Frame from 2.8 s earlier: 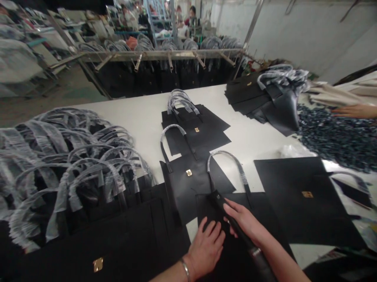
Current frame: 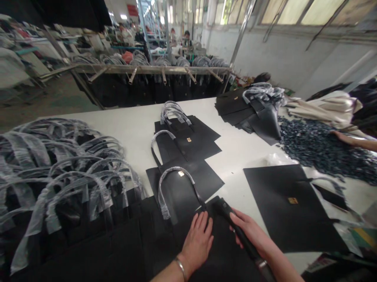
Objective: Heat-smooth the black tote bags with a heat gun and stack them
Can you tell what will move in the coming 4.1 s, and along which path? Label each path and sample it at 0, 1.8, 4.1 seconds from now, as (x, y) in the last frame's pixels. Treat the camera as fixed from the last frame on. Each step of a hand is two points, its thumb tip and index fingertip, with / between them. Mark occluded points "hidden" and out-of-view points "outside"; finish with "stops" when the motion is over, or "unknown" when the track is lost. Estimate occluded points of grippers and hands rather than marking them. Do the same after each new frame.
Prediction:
black heat gun: (237, 228) (197, 259) hidden
black tote bag with gold clasp: (206, 247) (211, 260) (140, 238)
left hand: (212, 236)/(213, 219) (218, 279)/(222, 273) unknown
right hand: (229, 211)/(225, 208) (187, 251)/(186, 235) unknown

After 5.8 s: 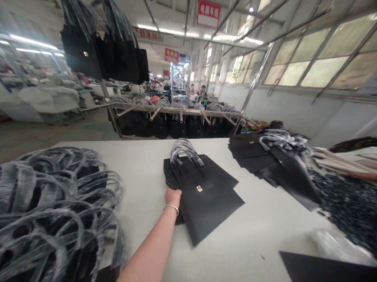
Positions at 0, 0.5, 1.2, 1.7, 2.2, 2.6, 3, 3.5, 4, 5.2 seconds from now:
black tote bag with gold clasp: (206, 200) (212, 235) outside outside outside outside outside outside outside outside
stack of black tote bags: (203, 174) (203, 190) (208, 254) stops
left hand: (179, 193)/(178, 192) (181, 219)/(177, 212) outside outside outside outside outside outside outside outside

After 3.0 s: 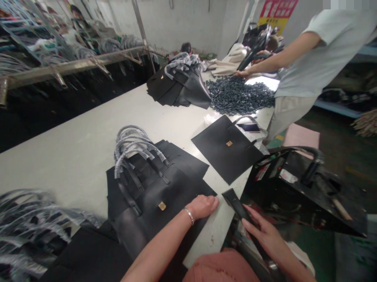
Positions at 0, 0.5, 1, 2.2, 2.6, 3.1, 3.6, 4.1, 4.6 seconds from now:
black heat gun: (242, 213) (232, 217) (228, 205) (229, 210) (229, 199) (228, 203) (205, 171) (195, 159) (191, 160)
left hand: (213, 203)/(214, 202) (203, 203)/(205, 194) (202, 204)/(205, 195) (201, 202)/(204, 190) (202, 202)/(205, 190) (203, 203)/(205, 190) (206, 209)/(207, 194) (198, 205)/(195, 190) (196, 204)/(193, 189)
right hand: (243, 217)/(240, 205) (230, 220)/(225, 209) (227, 205)/(225, 195) (230, 215)/(225, 205) (230, 203)/(227, 194) (229, 206)/(223, 200) (197, 167)/(197, 165) (185, 155)/(186, 158) (182, 159)/(183, 159)

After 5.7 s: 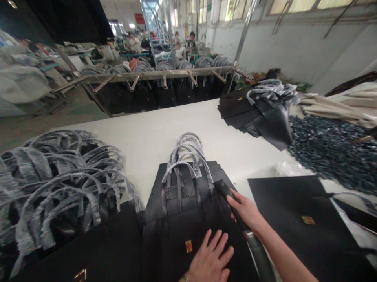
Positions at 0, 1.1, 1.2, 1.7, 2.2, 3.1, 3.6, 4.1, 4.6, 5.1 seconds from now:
black heat gun: (233, 206) (217, 225) (216, 217) (230, 228) (254, 244) (215, 245) (191, 254) (209, 254) (209, 263) (238, 270)
black tote bag with gold clasp: (191, 252) (194, 256) (194, 257) (193, 259) (217, 271) outside outside outside outside outside
left hand: (231, 274)/(235, 249) (236, 270)/(236, 253) (236, 271)/(236, 254) (205, 231)/(208, 217) (223, 222)/(225, 219) (198, 272)/(198, 253) (196, 277)/(199, 258) (194, 273)/(199, 261) (193, 269)/(197, 264) (191, 242)/(185, 231)
right hand: (229, 198)/(226, 191) (211, 221)/(209, 210) (213, 216)/(213, 206) (224, 224)/(227, 213) (247, 246)/(252, 229) (208, 242)/(213, 224) (184, 255)/(190, 235) (195, 248)/(205, 229) (196, 257)/(206, 237) (230, 276)/(240, 247)

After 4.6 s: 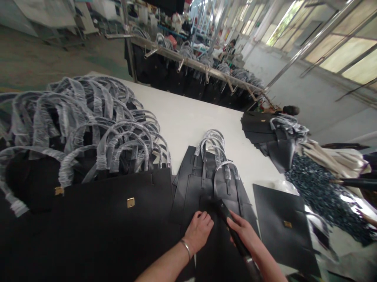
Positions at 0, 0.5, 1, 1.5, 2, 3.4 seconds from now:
black heat gun: (229, 221) (250, 229) (270, 257) (282, 273) (258, 251) hidden
black tote bag with gold clasp: (224, 239) (233, 240) (236, 245) (237, 251) (213, 235) (215, 234)
left hand: (208, 225)/(211, 224) (207, 209)/(205, 200) (217, 202)/(214, 202) (263, 195)/(258, 196) (221, 241)/(228, 234) (226, 244)/(228, 231)
right hand: (225, 214)/(224, 207) (250, 228)/(248, 219) (276, 256)/(270, 244) (288, 274)/(279, 259) (261, 247)/(252, 235) unknown

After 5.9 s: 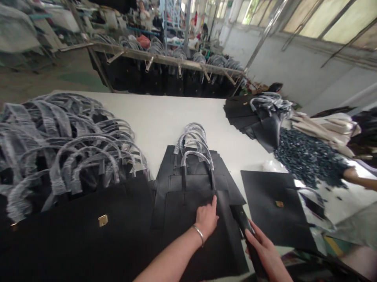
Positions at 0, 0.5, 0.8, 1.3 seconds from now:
black heat gun: (246, 229) (240, 227) (239, 225) (232, 220)
left hand: (218, 218)/(216, 198) (215, 217)/(217, 202) (214, 216)/(217, 203) (211, 214)/(211, 198)
right hand: (244, 227)/(246, 219) (241, 228)/(238, 218) (241, 227)/(238, 217) (232, 220)/(229, 213)

